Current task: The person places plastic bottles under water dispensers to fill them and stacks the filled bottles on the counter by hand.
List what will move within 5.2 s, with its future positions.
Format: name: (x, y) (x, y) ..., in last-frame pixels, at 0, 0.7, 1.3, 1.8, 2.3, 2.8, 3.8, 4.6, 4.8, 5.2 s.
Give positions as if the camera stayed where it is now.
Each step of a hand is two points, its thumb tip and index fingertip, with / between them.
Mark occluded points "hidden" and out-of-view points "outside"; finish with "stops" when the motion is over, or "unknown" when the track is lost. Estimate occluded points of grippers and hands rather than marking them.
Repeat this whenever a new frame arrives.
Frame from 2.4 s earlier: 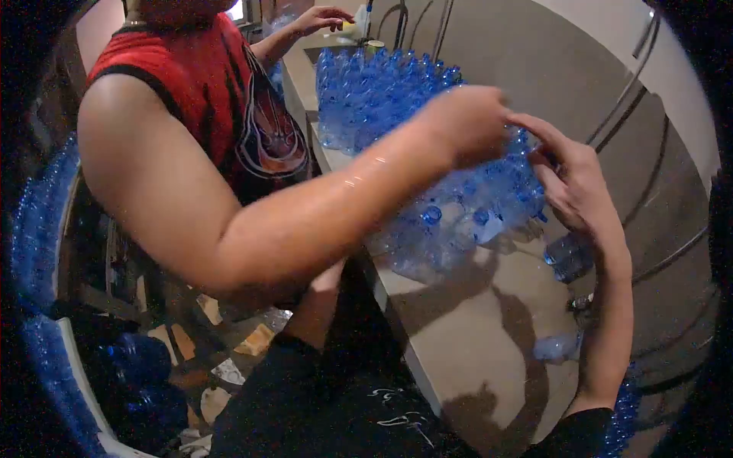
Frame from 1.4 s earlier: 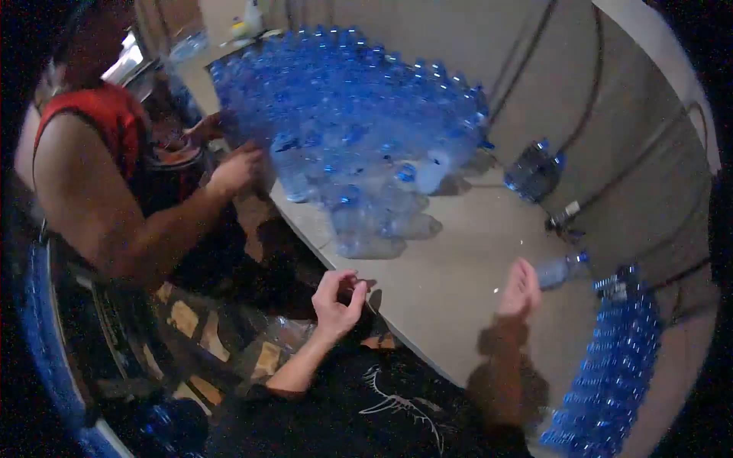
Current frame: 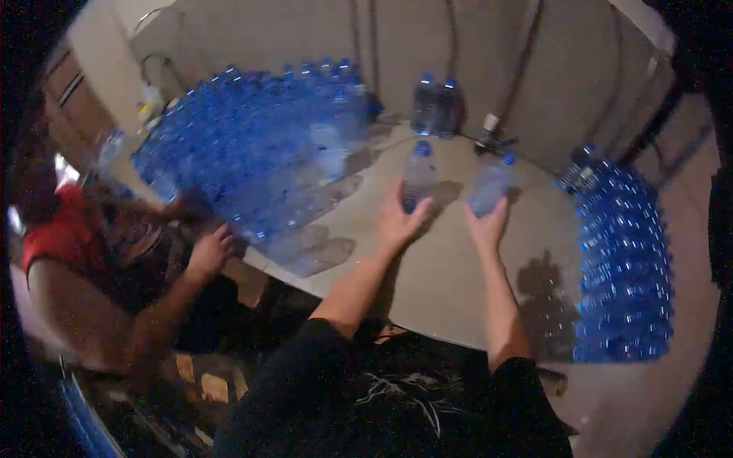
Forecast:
clear blue plastic bottle: (491, 187) (493, 187) (494, 186) (496, 190) (497, 194) (506, 219) (578, 179) stops
clear blue plastic bottle: (418, 177) (420, 178) (427, 180) (425, 177) (443, 183) (508, 183) (505, 181) (490, 168) (490, 168) (493, 183)
clear blue plastic bottle: hidden hidden hidden hidden hidden hidden hidden (336, 115) (379, 153) (452, 187)
left hand: (429, 203)/(398, 179) (428, 202)/(399, 177) (428, 203)/(400, 177) (424, 202)/(399, 178) (443, 212)/(427, 185) (491, 212)/(480, 181) (487, 220)/(473, 192) (405, 290)/(401, 272) (406, 250)/(374, 209) (458, 213)/(432, 185)
right hand: (464, 206)/(498, 190) (471, 205)/(500, 194) (474, 203)/(511, 192) (475, 210)/(502, 203) (479, 213)/(509, 205) (488, 236)/(518, 226) (570, 189)/(592, 193) (340, 104)/(338, 86) (381, 136)/(386, 114) (477, 206)/(516, 189)

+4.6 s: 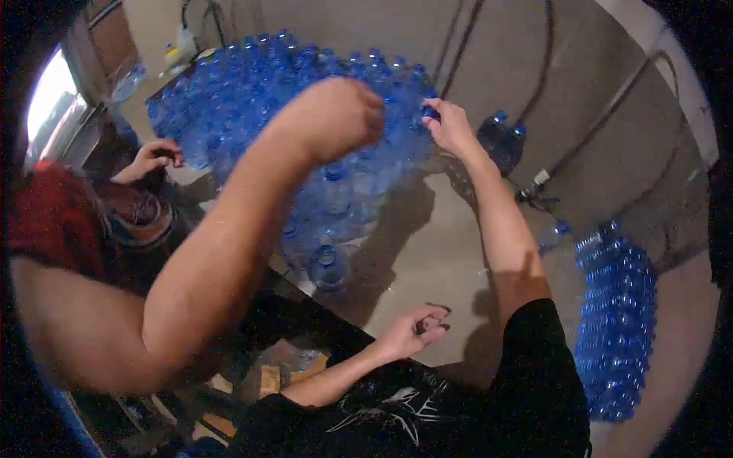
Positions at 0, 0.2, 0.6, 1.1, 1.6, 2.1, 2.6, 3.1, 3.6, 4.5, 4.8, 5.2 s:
clear blue plastic bottle: (551, 238) (551, 238) (536, 242) (536, 245) (533, 244) (534, 246) (534, 245) (534, 243) (531, 242) (533, 238) (532, 238) (532, 247)
clear blue plastic bottle: (412, 129) (464, 195) (504, 239) (508, 240) (502, 239) (505, 242) (507, 239) (507, 238) (504, 240) (498, 231) (494, 231) (502, 234)
left hand: (443, 332)/(441, 312) (458, 295)/(440, 249) (504, 265)/(487, 232) (503, 267)/(490, 233) (504, 265)/(489, 235) (501, 265)/(488, 232) (502, 266)/(488, 232) (501, 265)/(488, 231) (500, 262)/(487, 233) (499, 257)/(487, 225) (494, 258)/(482, 225) (500, 260)/(490, 229)
right hand: (421, 120)/(424, 100) (474, 180)/(483, 157) (517, 259)/(553, 253) (512, 262)/(535, 253) (510, 263)/(535, 256) (511, 262)/(535, 253) (508, 264)/(535, 253) (509, 263)/(534, 253) (504, 262)/(531, 251) (509, 255)/(545, 246) (507, 256)/(540, 248) (511, 264)/(536, 256)

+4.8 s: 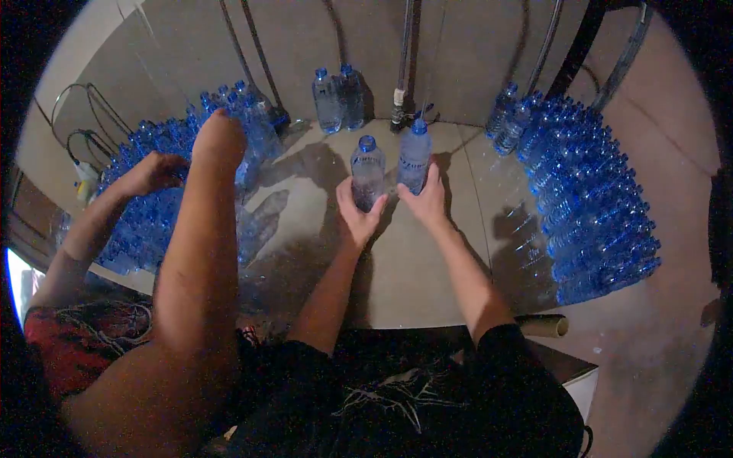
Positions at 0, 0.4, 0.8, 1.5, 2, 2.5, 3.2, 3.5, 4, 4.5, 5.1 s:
clear blue plastic bottle: (415, 157) (420, 164) (441, 183) (519, 143) hidden hidden hidden hidden hidden hidden hidden
clear blue plastic bottle: (368, 174) (379, 171) (411, 157) (411, 160) (411, 160) (411, 160) (411, 159) (411, 158) (409, 159) (409, 160) (415, 159)
clear blue plastic bottle: hidden hidden hidden hidden hidden (222, 289) (372, 170) stops
left hand: (384, 197)/(350, 176) (391, 196)/(364, 175) (417, 189)/(394, 165) (407, 219)/(381, 185) (320, 307)/(306, 294) (268, 297)/(224, 289) (383, 201)/(354, 179) stops
right hand: (398, 187)/(432, 160) (407, 193)/(432, 170) (428, 209)/(455, 188) (511, 157)/(534, 155) (301, 263)/(302, 235) (241, 302)/(236, 258) (401, 190)/(426, 164) (398, 190)/(422, 166) stops

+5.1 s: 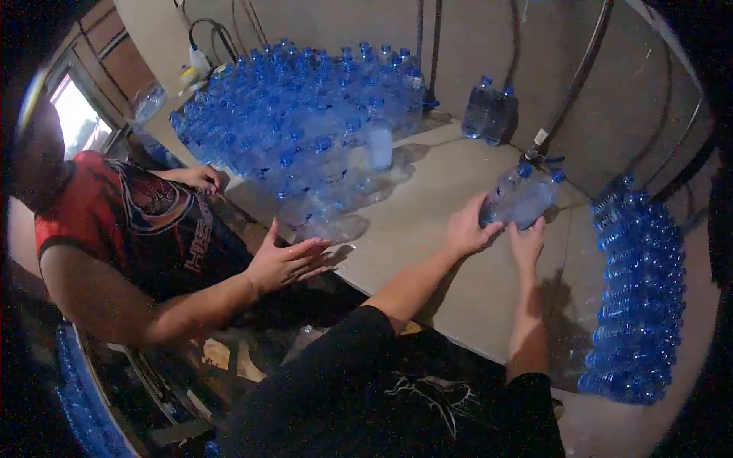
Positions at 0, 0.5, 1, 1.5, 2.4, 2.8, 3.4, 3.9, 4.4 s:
clear blue plastic bottle: (535, 200) (535, 200) (535, 199) (535, 198) (544, 220) (599, 263) (616, 248) hidden hidden
clear blue plastic bottle: (505, 196) (507, 195) (509, 196) (509, 195) (527, 198) (540, 196) stops
clear blue plastic bottle: hidden hidden hidden hidden hidden hidden hidden (414, 99) (469, 171)
left hand: (500, 225)/(485, 193) (499, 226)/(486, 195) (501, 227)/(485, 196) (501, 227)/(484, 193) (512, 227)/(506, 195) (524, 228)/(517, 196) (502, 233)/(494, 197) (423, 287)/(420, 267) (455, 243)/(440, 204)
right hand: (511, 222)/(533, 212) (512, 224)/(535, 214) (512, 223)/(538, 214) (509, 221)/(543, 211) (519, 233)/(546, 227) (573, 271)/(601, 276) (604, 262)/(619, 264) (418, 78)/(426, 56) (477, 156)/(489, 138)

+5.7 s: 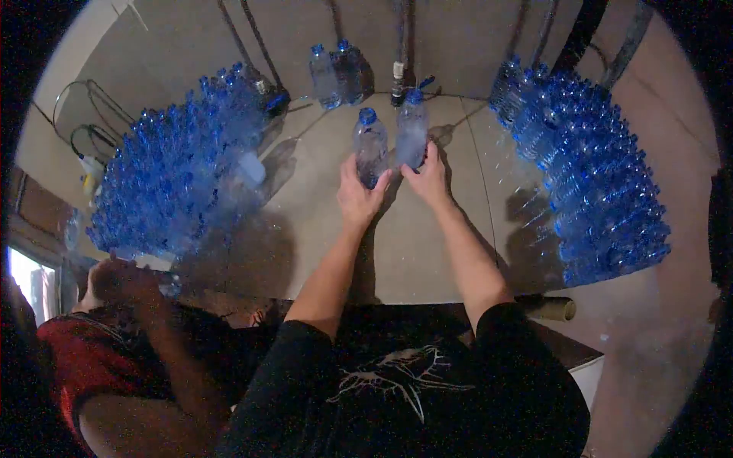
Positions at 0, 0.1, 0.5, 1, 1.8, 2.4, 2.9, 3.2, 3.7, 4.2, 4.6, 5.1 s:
clear blue plastic bottle: (411, 131) (412, 130) (411, 131) (412, 131) (430, 131) (428, 130) (427, 132) (425, 130) (426, 127) (410, 130) (413, 135) (516, 172)
clear blue plastic bottle: (370, 149) (370, 148) (371, 148) (371, 148) (384, 154) (384, 154) (391, 157) (391, 171) (381, 161) (370, 152) (376, 144) (411, 133)
left hand: (388, 174)/(354, 155) (388, 173)/(354, 155) (388, 175)/(352, 154) (388, 174)/(355, 155) (396, 180)/(363, 157) (397, 183)/(362, 158) (401, 189)/(368, 159) (404, 214)/(368, 180) (393, 217)/(361, 187) (387, 177)/(359, 155) (386, 171)/(361, 150) (410, 163)/(391, 139)
right hand: (403, 167)/(428, 140) (403, 167)/(429, 140) (402, 167)/(430, 138) (404, 166)/(425, 145) (414, 167)/(438, 140) (417, 165)/(441, 140) (415, 163)/(436, 135) (411, 156)/(432, 133) (406, 158)/(421, 135) (401, 165)/(430, 137) (399, 166)/(428, 143) (493, 187)/(524, 180)

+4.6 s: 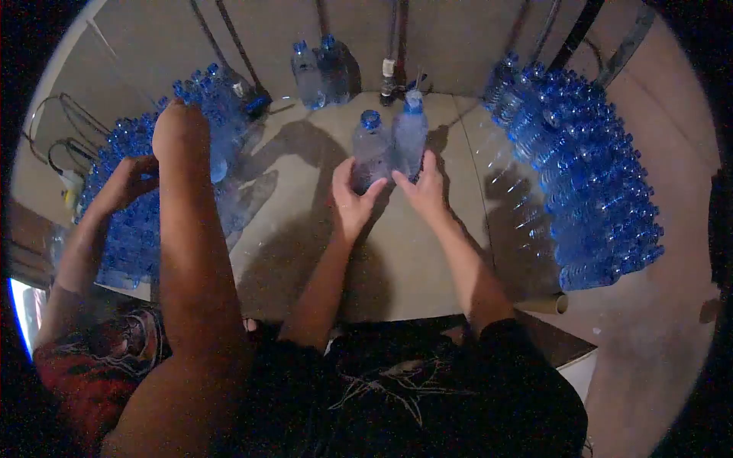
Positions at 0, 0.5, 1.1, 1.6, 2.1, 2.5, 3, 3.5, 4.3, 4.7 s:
clear blue plastic bottle: (410, 141) (516, 178) (534, 155) hidden hidden hidden hidden hidden hidden hidden
clear blue plastic bottle: (371, 152) (407, 138) (410, 142) (421, 126) (421, 126) (421, 126) (414, 141) stops
clear blue plastic bottle: hidden hidden hidden hidden (235, 128) (388, 192) (375, 164) stops
left hand: (382, 181)/(353, 159) (407, 171)/(384, 143) (405, 177)/(373, 143) (346, 245)/(340, 232) (351, 235)/(349, 227) (399, 222)/(364, 188) (392, 193)/(360, 169) (392, 191)/(361, 170) (393, 193)/(364, 169) (390, 191)/(358, 170)
right hand: (395, 174)/(424, 147) (492, 193)/(524, 185) (521, 173)/(544, 172) (233, 103)/(224, 87) (248, 109)/(242, 91) (383, 168)/(391, 128) (405, 176)/(432, 146) (406, 174)/(430, 146) stops

